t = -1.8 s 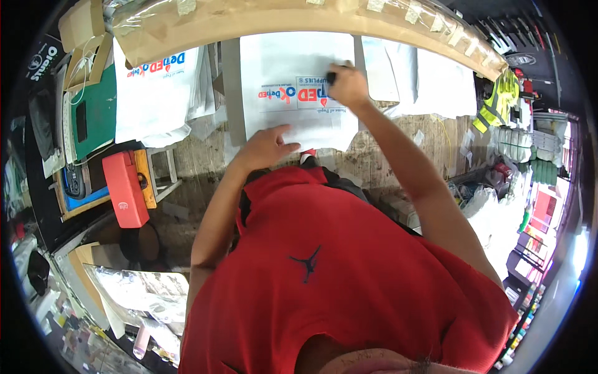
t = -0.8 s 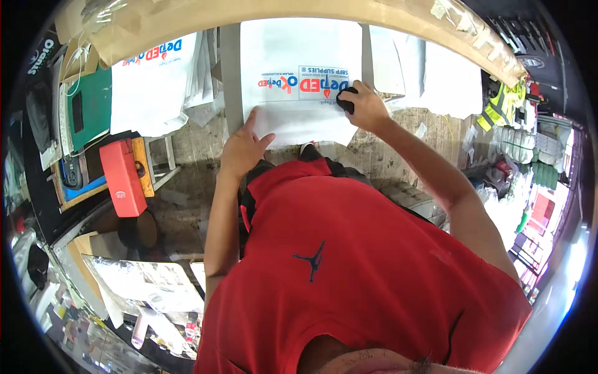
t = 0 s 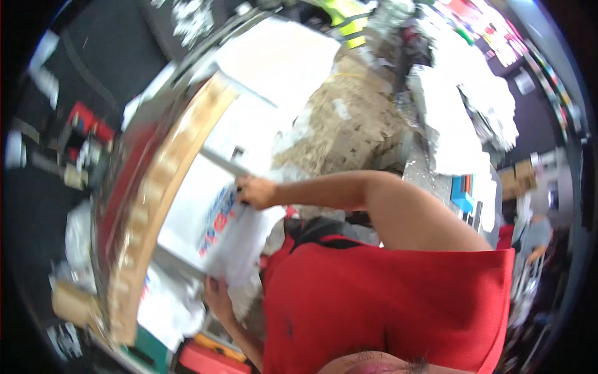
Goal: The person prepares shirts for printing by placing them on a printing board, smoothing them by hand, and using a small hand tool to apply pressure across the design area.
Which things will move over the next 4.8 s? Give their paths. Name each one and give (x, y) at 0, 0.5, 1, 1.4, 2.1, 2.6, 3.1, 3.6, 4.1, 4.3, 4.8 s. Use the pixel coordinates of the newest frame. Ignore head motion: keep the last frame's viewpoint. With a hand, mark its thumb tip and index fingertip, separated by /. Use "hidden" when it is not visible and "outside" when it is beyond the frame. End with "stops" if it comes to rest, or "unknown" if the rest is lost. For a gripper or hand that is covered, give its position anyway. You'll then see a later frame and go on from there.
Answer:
black wadded cloth: (242, 192) (202, 244) (196, 259) (233, 195) (207, 242) (209, 195) (256, 154) (332, 142) (270, 124) stops
translucent transfer film: (219, 221) (219, 221) (219, 221) (219, 221) (219, 221) (224, 212) (236, 177) (297, 158) hidden hidden hidden
left hand: (221, 280)/(212, 276) (220, 273)/(218, 272) (220, 274)/(214, 271) (227, 271)/(219, 267) (215, 264)/(212, 259) (224, 261)/(213, 259) (226, 225)/(202, 219) (266, 186)/(232, 177) (213, 241)/(184, 250) (215, 253)/(191, 259) (230, 222)/(200, 223)
right hand: (244, 208)/(234, 207) (212, 257)/(204, 254) (205, 267)/(195, 263) (233, 211)/(221, 198) (216, 251)/(201, 248) (209, 205)/(200, 199) (243, 160)/(242, 148) (316, 136)/(321, 130) (263, 130)/(266, 106) (259, 148)/(260, 136) (280, 208)/(280, 198)

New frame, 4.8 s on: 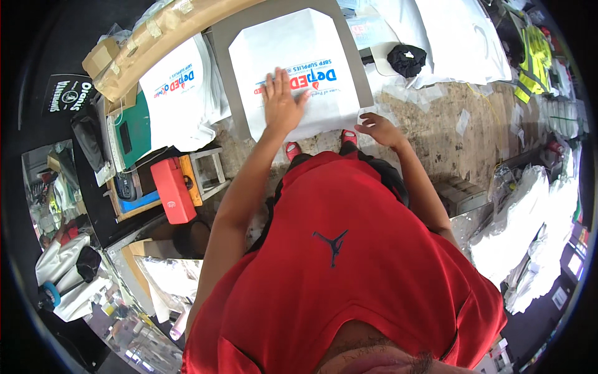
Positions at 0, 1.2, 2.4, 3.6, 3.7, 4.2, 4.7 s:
white tote bag with DepEd print: (293, 75) (235, 84) (172, 91) (187, 86) stops
blank white tote bag: (456, 39) (456, 39) (456, 39) (456, 39) (456, 39) (471, 47) (460, 39)
left hand: (306, 91)/(281, 69) (206, 105)/(210, 117) (184, 138)/(190, 146) (327, 132)/(321, 133) (333, 125)/(327, 127) (427, 105)/(423, 107) (380, 128)/(378, 128)
right hand: (355, 124)/(362, 118) (279, 126)/(280, 126) (213, 109)/(214, 104) (439, 64)/(436, 69) (442, 56)/(441, 61) (458, 75)/(465, 77) (479, 62)/(483, 65)

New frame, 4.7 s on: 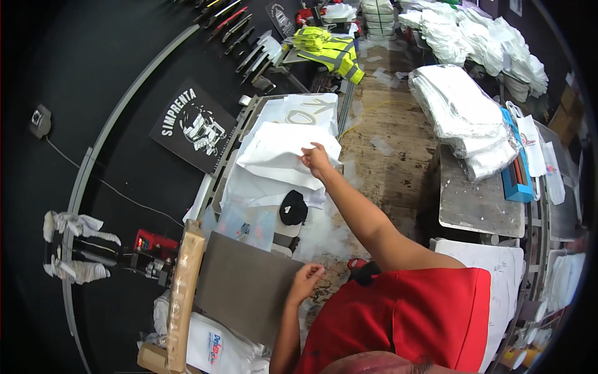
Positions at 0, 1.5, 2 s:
blank white tote bag: (285, 155) (260, 286) (256, 282)
left hand: (322, 265)/(323, 265) (270, 352)/(294, 324) (271, 335)/(271, 336)
right hand: (305, 147)/(310, 139) (267, 262)/(269, 256) (274, 262)/(274, 253)

